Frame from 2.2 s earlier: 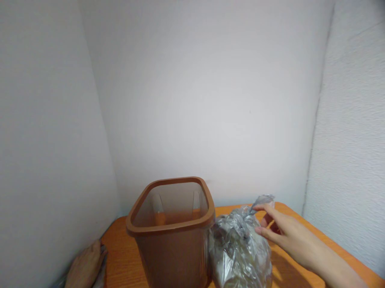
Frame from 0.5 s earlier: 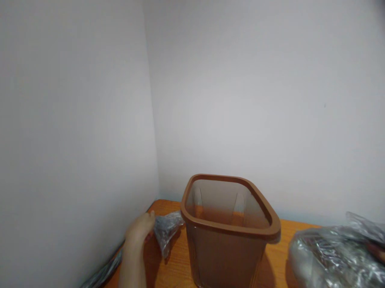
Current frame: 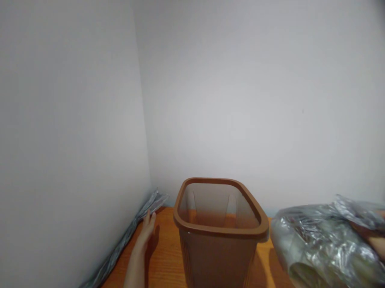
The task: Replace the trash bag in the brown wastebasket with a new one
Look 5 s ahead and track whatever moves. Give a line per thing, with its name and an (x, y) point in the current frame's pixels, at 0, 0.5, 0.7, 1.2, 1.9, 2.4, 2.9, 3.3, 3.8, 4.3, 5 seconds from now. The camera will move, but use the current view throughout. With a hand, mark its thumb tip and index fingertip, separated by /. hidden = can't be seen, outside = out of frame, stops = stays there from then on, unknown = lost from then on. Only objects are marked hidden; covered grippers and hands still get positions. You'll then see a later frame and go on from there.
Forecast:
filled translucent trash bag: hidden (282, 151) (231, 164) (222, 201) (228, 205) (226, 208) (226, 208) (230, 209) (234, 208) (227, 213) (232, 212)

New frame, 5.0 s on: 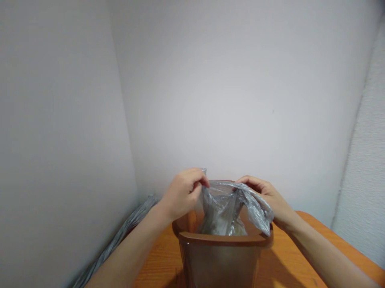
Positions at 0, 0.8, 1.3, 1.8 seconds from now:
filled translucent trash bag: (226, 214) (219, 212) (224, 228) (222, 221)
left hand: (197, 183)/(208, 184) (196, 211)/(188, 213) (167, 268)/(175, 268) (156, 237)/(158, 243)
right hand: (239, 189)/(235, 187) (263, 204)/(249, 207) (293, 250)/(284, 247) (298, 238)/(293, 233)

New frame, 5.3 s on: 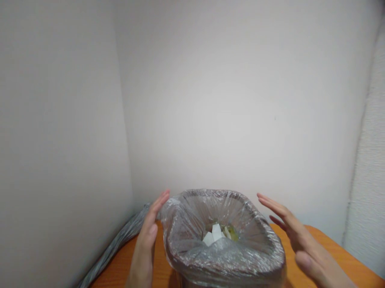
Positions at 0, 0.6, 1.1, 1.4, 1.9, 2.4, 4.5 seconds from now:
filled translucent trash bag: (221, 235) (220, 233) (217, 234) (217, 235) (219, 227) (221, 224) (221, 220)
left hand: (158, 219)/(166, 198) (192, 274)/(185, 216) (174, 261)/(183, 245) (174, 263)/(188, 242) (170, 182)/(172, 189) (188, 188)/(183, 195) unknown
right hand: (287, 251)/(264, 204) (255, 280)/(244, 227) unknown

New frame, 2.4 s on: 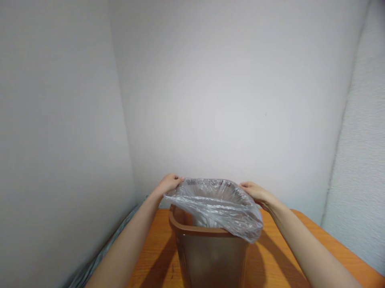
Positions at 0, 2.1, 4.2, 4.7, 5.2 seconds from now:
right hand: (230, 185)/(236, 195) (288, 206)/(282, 202) (205, 175)/(207, 188) (210, 178)/(206, 183) (208, 186)/(205, 191)

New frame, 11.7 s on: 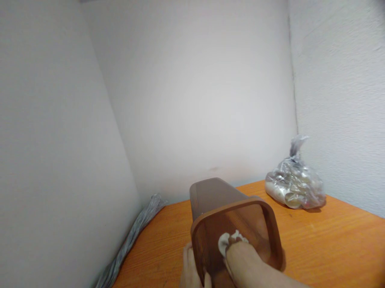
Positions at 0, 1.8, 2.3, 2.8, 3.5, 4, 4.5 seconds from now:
brown wastebasket: (232, 228) (251, 231) (257, 242) (255, 230) (256, 232) (252, 240) (239, 234)
white cloth: (230, 242) (243, 257) (248, 262) (253, 267) (242, 270) (226, 265) (241, 269)
left hand: (203, 264)/(200, 243) (213, 257)/(213, 218) (242, 227)/(244, 206) (235, 229)/(239, 208) (222, 258)/(211, 228) (234, 221)/(254, 198) (221, 216)/(225, 191)
right hand: (213, 252)/(212, 241) (252, 271)/(246, 273) unknown

